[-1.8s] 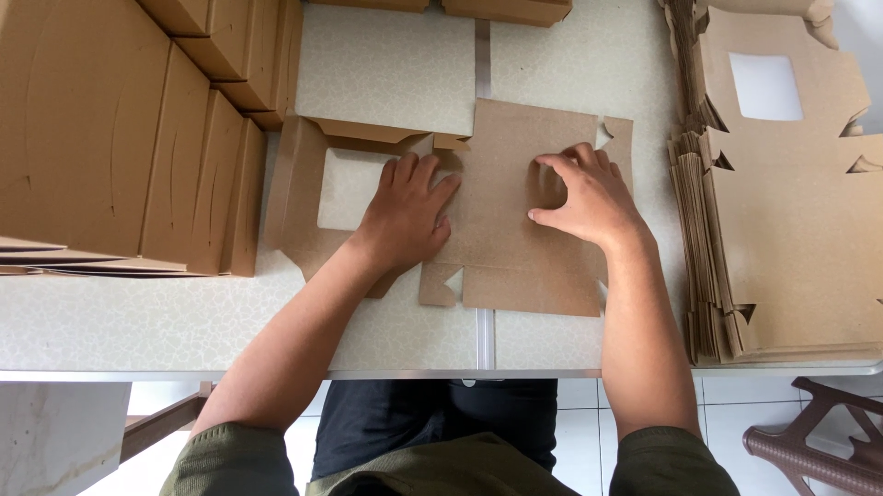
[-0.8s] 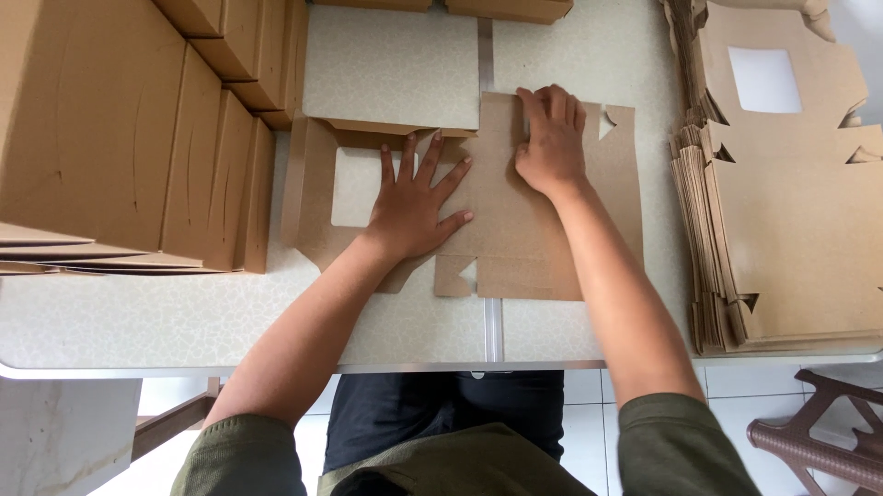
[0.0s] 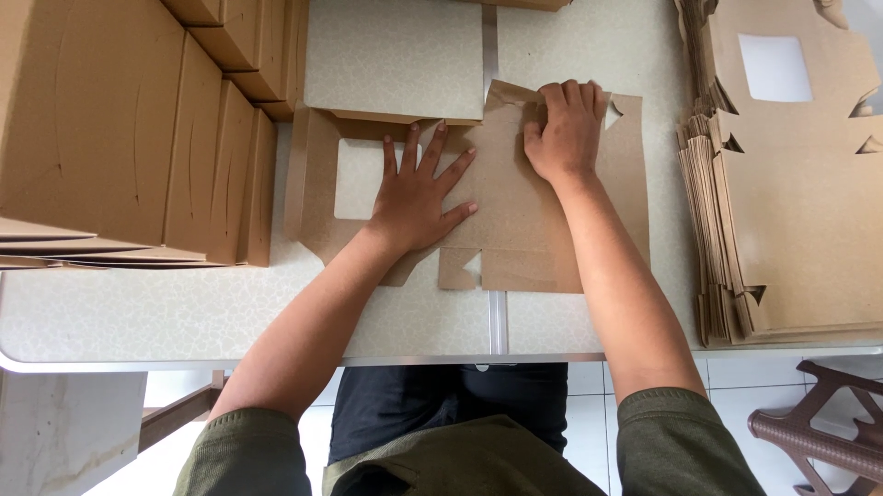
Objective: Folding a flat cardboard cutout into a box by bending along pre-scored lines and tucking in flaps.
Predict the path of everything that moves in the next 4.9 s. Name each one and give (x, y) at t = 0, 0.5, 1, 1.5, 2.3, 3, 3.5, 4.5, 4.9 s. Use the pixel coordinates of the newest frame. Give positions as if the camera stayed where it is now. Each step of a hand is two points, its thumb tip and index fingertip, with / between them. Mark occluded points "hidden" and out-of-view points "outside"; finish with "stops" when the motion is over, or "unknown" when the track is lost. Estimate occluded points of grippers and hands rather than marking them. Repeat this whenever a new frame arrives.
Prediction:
right hand: (540, 121)/(543, 99) (560, 113)/(561, 91) (543, 122)/(542, 104) (532, 134)/(524, 130) (478, 177)/(501, 128) (531, 173)/(579, 126) (457, 183)/(490, 121) (552, 174)/(576, 129) (632, 138)/(632, 93)

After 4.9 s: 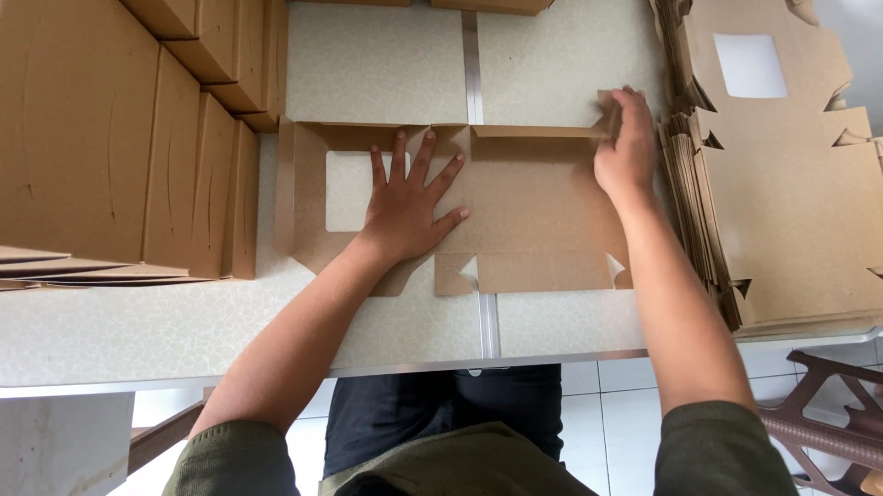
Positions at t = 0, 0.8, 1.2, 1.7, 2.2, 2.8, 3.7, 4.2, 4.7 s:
right hand: (616, 138)/(614, 93) (620, 129)/(620, 116) (622, 138)/(611, 131) (619, 162)/(603, 134) (619, 163)/(604, 138) (616, 148)/(616, 127) (555, 173)/(541, 132) (525, 174)/(504, 134) (498, 169)/(469, 137)

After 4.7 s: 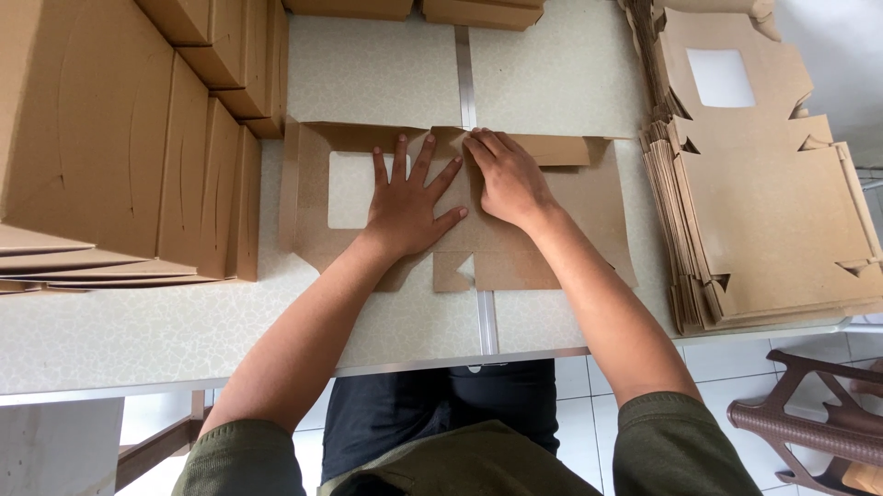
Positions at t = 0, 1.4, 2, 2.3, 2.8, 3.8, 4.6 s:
brown cardboard box cutout with window: (468, 203) (467, 202) (465, 205) (464, 206) (456, 204) (447, 182) (500, 172)
left hand: (465, 209)/(458, 161) (465, 210)/(458, 161) (462, 207)/(457, 163) (461, 212)/(453, 167) (387, 156)/(379, 127) (329, 130)/(334, 132) (374, 181)/(370, 195)
right hand: (493, 172)/(465, 142) (491, 165)/(477, 126) (518, 145)/(517, 138) (530, 142)/(531, 138) (516, 171)/(515, 171) (513, 178)/(513, 181) (574, 161)/(620, 134)

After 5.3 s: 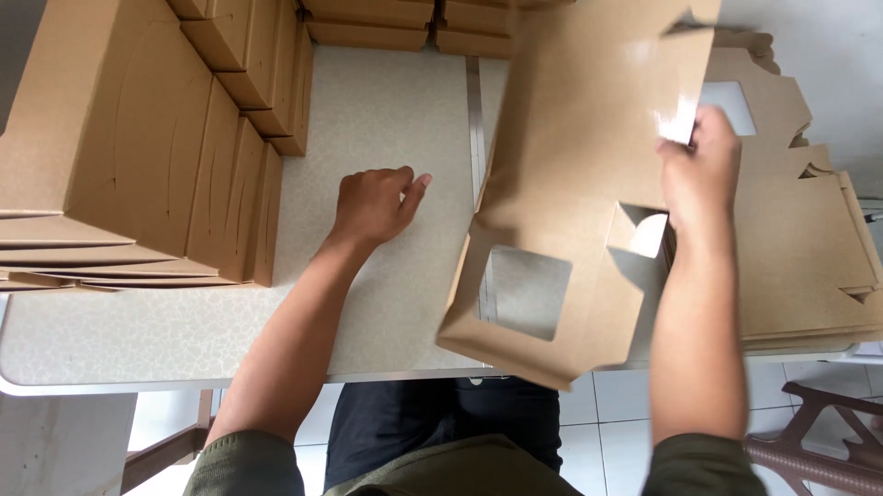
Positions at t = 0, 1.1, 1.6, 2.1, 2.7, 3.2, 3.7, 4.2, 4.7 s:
brown cardboard box cutout with window: (566, 200) (519, 230) stops
left hand: (421, 178)/(393, 204) (358, 170)/(359, 131) (365, 172)/(372, 154) (361, 170)/(377, 168) (351, 189)/(376, 177) (349, 188)/(383, 166) (345, 191)/(380, 177) (338, 218)/(379, 180) (350, 204)/(380, 186)
right hand: (661, 144)/(671, 118) (476, 167)/(456, 140) (461, 181)/(434, 149) (460, 182)/(436, 148) (461, 184)/(437, 152) stops

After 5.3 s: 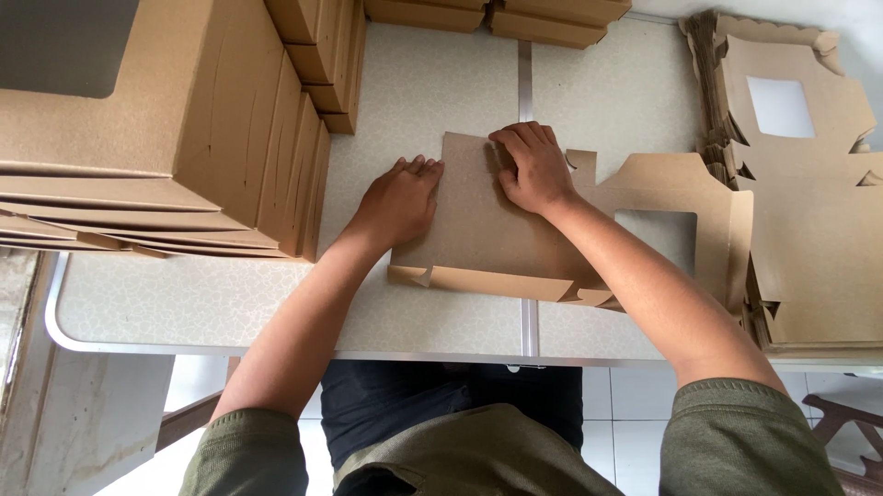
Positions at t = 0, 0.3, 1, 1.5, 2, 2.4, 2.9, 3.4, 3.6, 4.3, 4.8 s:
brown cardboard box cutout with window: (571, 226) (570, 226) (567, 226) (568, 227) (569, 228) (570, 228) (568, 231) (557, 240) (555, 241) (551, 241) (546, 250)
left hand: (427, 192)/(439, 168) (425, 195)/(438, 167) (419, 193)/(430, 174) (416, 197)/(430, 172) (454, 197)/(436, 152) (459, 201)/(432, 148) (461, 199)/(433, 150) (446, 194)/(440, 147) (433, 193)/(431, 181) (434, 192)/(444, 194) (442, 186)/(447, 189)
right hand: (509, 169)/(493, 140) (509, 169)/(493, 140) (517, 159)/(502, 136) (515, 161)/(499, 139) (517, 162)/(502, 136) (497, 170)/(499, 135) (525, 182)/(510, 142) (512, 185)/(497, 158) (508, 185)/(491, 165) (497, 194)/(486, 191) (528, 194)/(520, 191)

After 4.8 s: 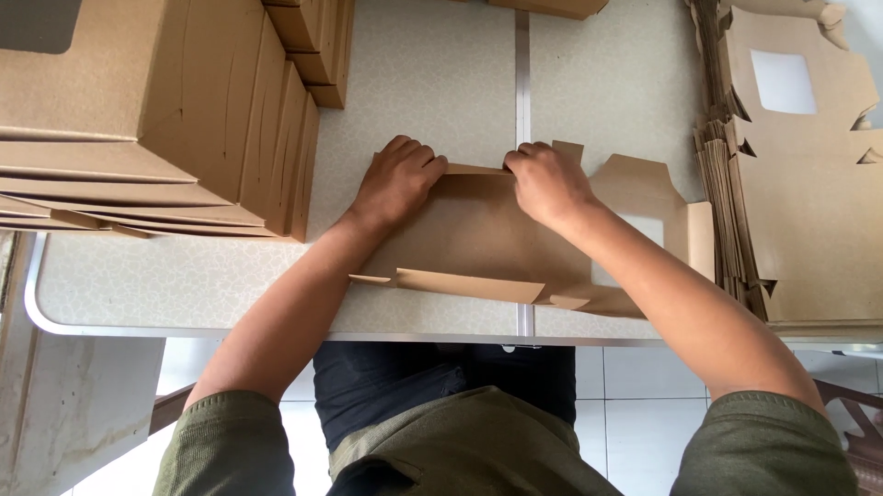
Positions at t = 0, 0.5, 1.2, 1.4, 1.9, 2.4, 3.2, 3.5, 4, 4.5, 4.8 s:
left hand: (434, 164)/(439, 168) (433, 183)/(455, 168) (473, 239)/(469, 173) (474, 237)/(468, 175) (444, 197)/(435, 200) (451, 196)/(456, 186) (450, 229)/(472, 187) (456, 223)/(469, 186) (449, 202)/(447, 179) (439, 191)/(438, 188) (441, 190)/(439, 191)
right hand: (522, 174)/(514, 171) (518, 176)/(513, 175) (498, 224)/(504, 178) (497, 224)/(503, 178) (502, 225)/(500, 193) (489, 199)/(491, 167) (484, 243)/(481, 179) (504, 228)/(500, 174) (497, 218)/(499, 174) (464, 194)/(471, 192) (464, 194)/(479, 193)

